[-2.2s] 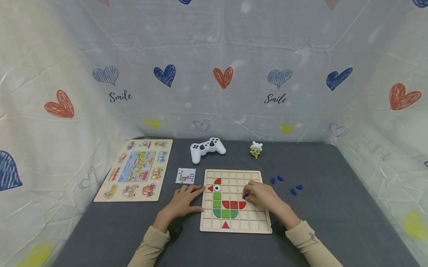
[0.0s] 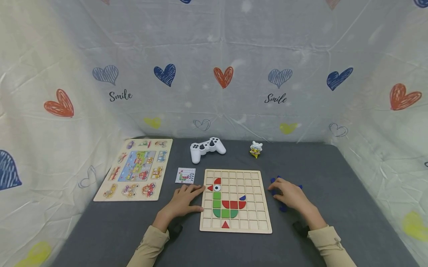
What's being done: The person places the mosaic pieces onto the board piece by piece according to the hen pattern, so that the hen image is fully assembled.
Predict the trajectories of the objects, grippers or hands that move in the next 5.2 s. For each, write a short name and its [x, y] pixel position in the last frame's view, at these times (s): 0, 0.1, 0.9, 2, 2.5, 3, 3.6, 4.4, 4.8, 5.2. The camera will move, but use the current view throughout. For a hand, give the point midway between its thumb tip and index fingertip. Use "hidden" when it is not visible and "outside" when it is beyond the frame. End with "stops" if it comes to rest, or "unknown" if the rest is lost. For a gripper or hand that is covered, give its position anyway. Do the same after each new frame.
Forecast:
blue petal-shaped mosaic piece: [274, 193] [274, 193] [271, 192] [254, 189] [249, 191] stops
right hand: [270, 194] [270, 194] [269, 192] [250, 191] [246, 191] [248, 191] [256, 188] [272, 183] [273, 183] [269, 182]

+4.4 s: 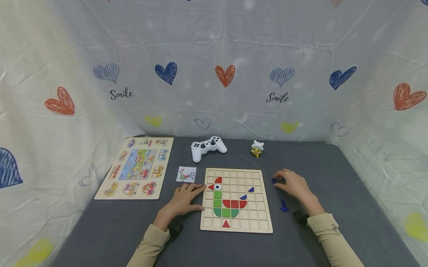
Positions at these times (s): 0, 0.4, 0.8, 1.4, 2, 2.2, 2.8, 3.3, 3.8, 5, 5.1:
blue petal-shaped mosaic piece: [274, 180] [274, 180] [272, 180] [269, 183] [260, 190] [258, 193] [253, 198] stops
right hand: [273, 183] [274, 183] [270, 181] [267, 185] [258, 193] [256, 195] [251, 198] [254, 197] [265, 198] [282, 212] [282, 212]

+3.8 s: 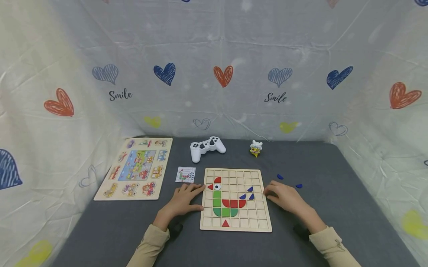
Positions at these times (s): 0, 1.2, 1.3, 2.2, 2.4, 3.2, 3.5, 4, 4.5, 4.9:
blue petal-shaped mosaic piece: hidden [283, 208] [282, 208] [267, 203] [263, 203] [252, 205] stops
right hand: [264, 198] [281, 210] [281, 211] [265, 205] [261, 206] [250, 207] [250, 207] [252, 207] [265, 207] [275, 206]

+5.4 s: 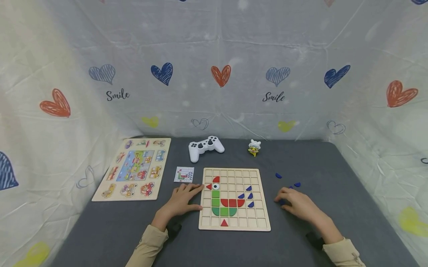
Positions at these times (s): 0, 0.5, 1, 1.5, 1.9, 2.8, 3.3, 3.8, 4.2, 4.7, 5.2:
blue petal-shaped mosaic piece: hidden [278, 202] [272, 198] [263, 192] [258, 188] stops
right hand: [277, 206] [277, 204] [269, 200] [260, 194] [255, 190] [254, 189] [262, 186] [275, 180] [280, 177] [276, 178] [274, 180]

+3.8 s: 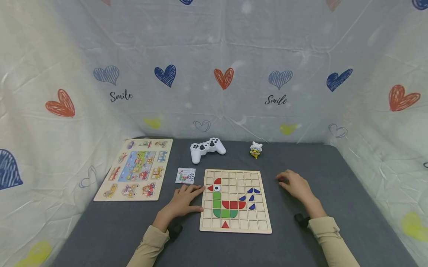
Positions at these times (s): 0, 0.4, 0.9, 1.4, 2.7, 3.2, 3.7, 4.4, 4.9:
blue petal-shaped mosaic piece: [280, 178] [280, 178] [278, 180] [276, 181] [262, 193] [259, 196] stops
right hand: [277, 182] [281, 180] [278, 181] [275, 183] [262, 195] [258, 199] [257, 199] [266, 199] [277, 198]

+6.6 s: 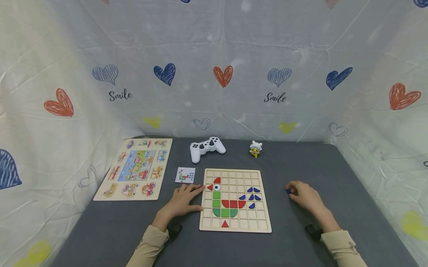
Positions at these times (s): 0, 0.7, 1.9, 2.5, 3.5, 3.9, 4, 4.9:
blue petal-shaped mosaic piece: [288, 191] [276, 197] [259, 206] stops
blue petal-shaped mosaic piece: [299, 186] [299, 186] [299, 186] [299, 186] [299, 186] [299, 186] [299, 187] [285, 196]
right hand: [287, 193] [274, 198] [258, 207] [265, 203] [291, 191] [296, 189] [297, 189] [283, 197]

